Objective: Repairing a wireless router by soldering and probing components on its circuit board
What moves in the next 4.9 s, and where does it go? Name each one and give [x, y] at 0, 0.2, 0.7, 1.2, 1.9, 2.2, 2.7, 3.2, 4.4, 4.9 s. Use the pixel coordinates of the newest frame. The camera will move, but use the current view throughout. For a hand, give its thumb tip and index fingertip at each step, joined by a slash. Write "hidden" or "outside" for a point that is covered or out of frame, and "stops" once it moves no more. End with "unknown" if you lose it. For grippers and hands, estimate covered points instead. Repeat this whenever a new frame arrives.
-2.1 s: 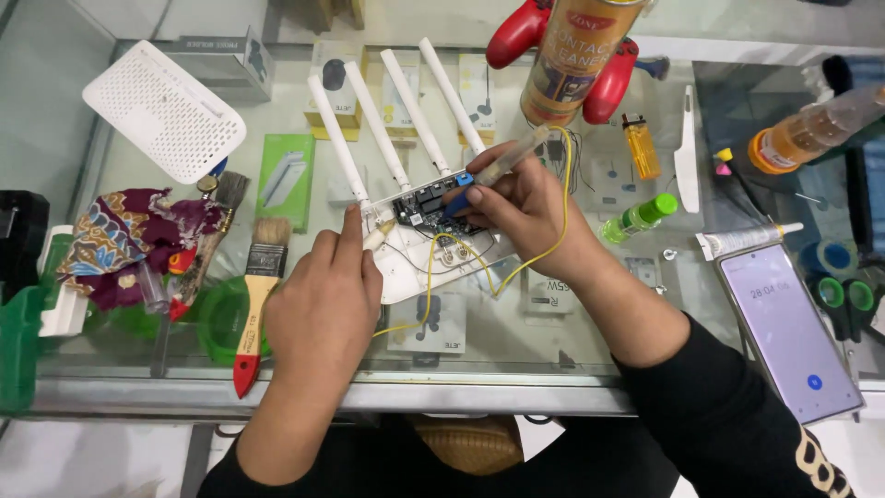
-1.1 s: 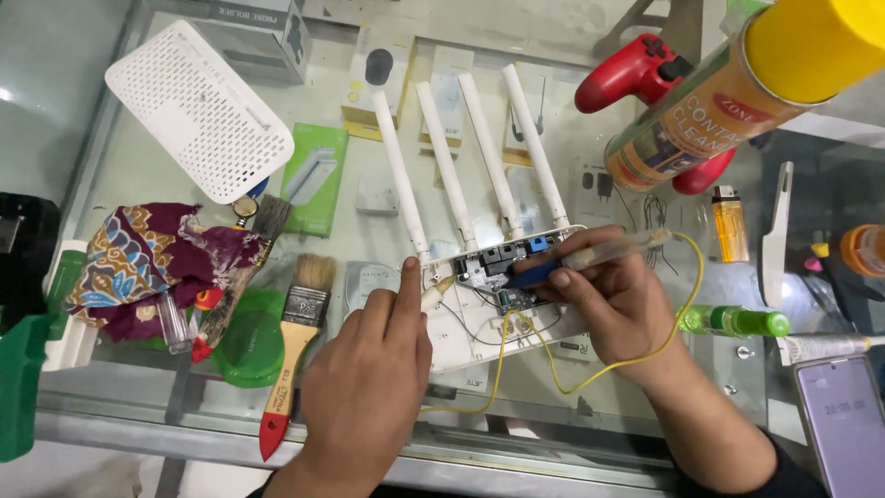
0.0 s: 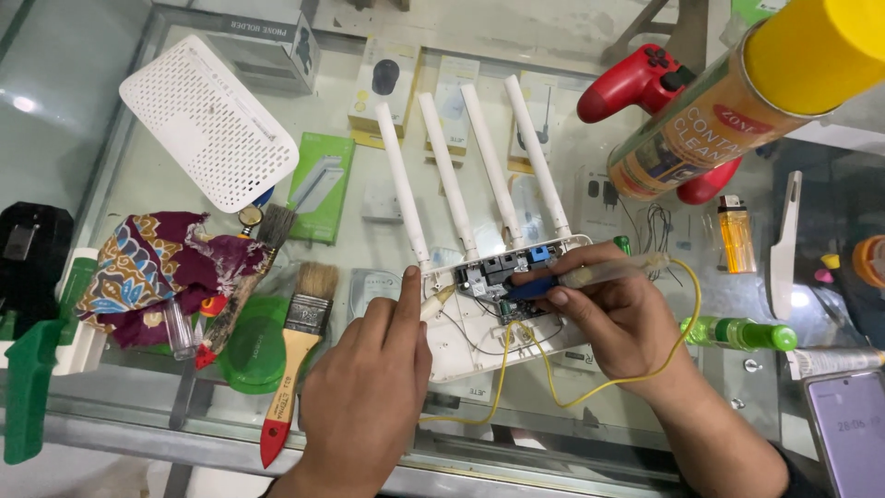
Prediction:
blue and clear LED test probe with yellow wire: [584, 275] [584, 275] [584, 270] [583, 267] [607, 259] [624, 253] [639, 245] [645, 236] [608, 271] [605, 281]
right hand: [556, 292]/[558, 277] [556, 291]/[555, 275] [559, 286]/[555, 267] [557, 284]/[555, 266] [581, 272]/[582, 264] [589, 260]/[597, 251] [606, 250]/[617, 245] [606, 248]/[620, 239] [558, 278]/[561, 259] [555, 286]/[553, 273]

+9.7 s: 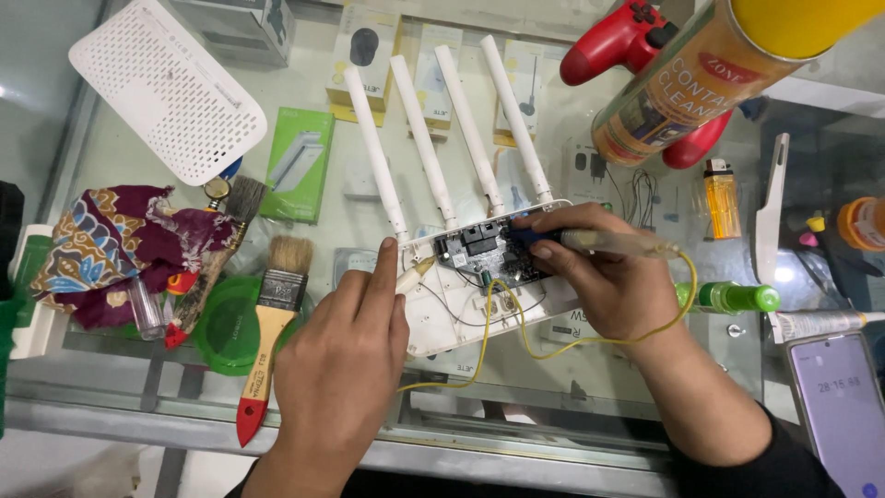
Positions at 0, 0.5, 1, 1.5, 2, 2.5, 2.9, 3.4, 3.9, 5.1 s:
right hand: [536, 249]/[532, 231] [531, 253]/[527, 236] [534, 254]/[527, 235] [536, 249]/[533, 237] [536, 251]/[531, 238] [537, 253]/[530, 248] [536, 254]/[528, 239] [536, 254]/[530, 241] [527, 260]/[521, 243] [530, 259]/[523, 253]

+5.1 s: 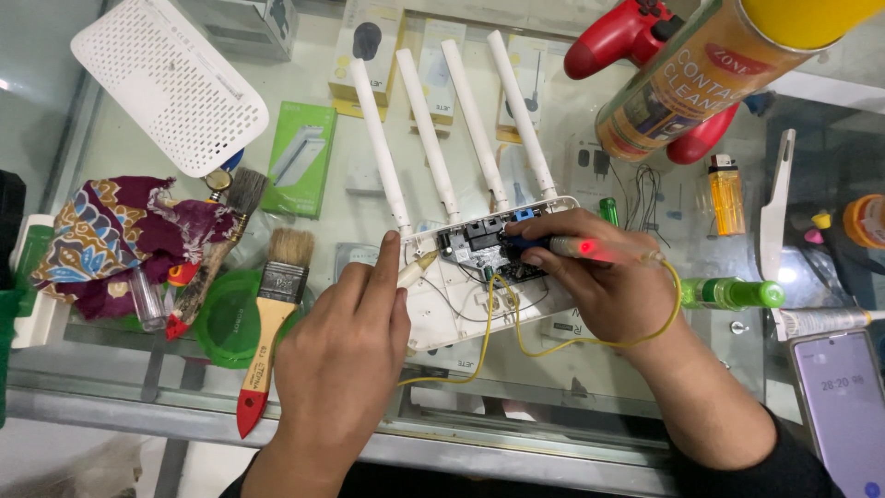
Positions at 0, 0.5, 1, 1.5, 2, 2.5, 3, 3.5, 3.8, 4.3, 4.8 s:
blue and clear LED test probe with yellow wire: [578, 248] [579, 248] [578, 247] [577, 247] [594, 230] [584, 238] [581, 246] [579, 246] [578, 246] [579, 246] [585, 239]
right hand: [531, 253]/[525, 248] [531, 252]/[525, 239] [531, 253]/[525, 244] [531, 253]/[527, 245] [549, 234]/[547, 221] [540, 244]/[534, 233] [537, 248]/[531, 235] [535, 250]/[528, 235] [535, 248]/[529, 236] [534, 249]/[529, 234] [538, 247]/[534, 229]

